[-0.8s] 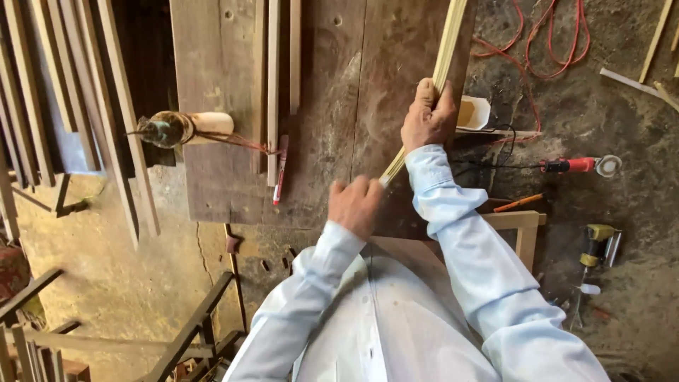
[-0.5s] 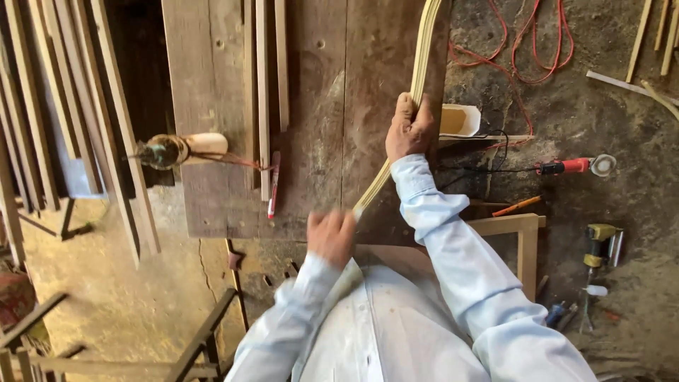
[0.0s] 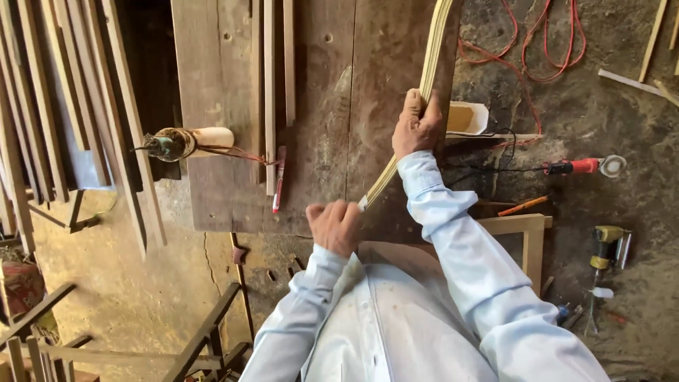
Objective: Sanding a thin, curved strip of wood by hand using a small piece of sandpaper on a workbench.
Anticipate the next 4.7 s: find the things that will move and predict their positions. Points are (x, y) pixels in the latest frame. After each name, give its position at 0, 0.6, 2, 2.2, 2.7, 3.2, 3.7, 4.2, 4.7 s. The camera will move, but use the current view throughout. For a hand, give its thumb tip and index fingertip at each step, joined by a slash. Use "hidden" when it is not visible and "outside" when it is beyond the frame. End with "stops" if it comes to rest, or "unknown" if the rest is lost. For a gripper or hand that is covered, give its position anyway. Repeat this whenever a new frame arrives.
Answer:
small piece of sandpaper: (363, 204) (359, 219) (378, 191) (367, 210) (388, 174) (372, 202) (388, 176) (370, 202) hidden
left hand: (353, 220)/(351, 222) (347, 231)/(349, 231) (365, 208)/(363, 207) (361, 217)/(357, 215) (371, 195)/(373, 191) (366, 208)/(366, 203) (372, 196)/(372, 193) (362, 208)/(363, 208) (376, 186)/(378, 181)
right hand: (421, 91)/(418, 101) (420, 92)/(417, 104) (414, 92)/(414, 101) (414, 95)/(411, 106) (414, 91)/(413, 100) (410, 94)/(412, 99) (412, 91)/(410, 97) (409, 94)/(408, 101) (406, 93)/(404, 99)

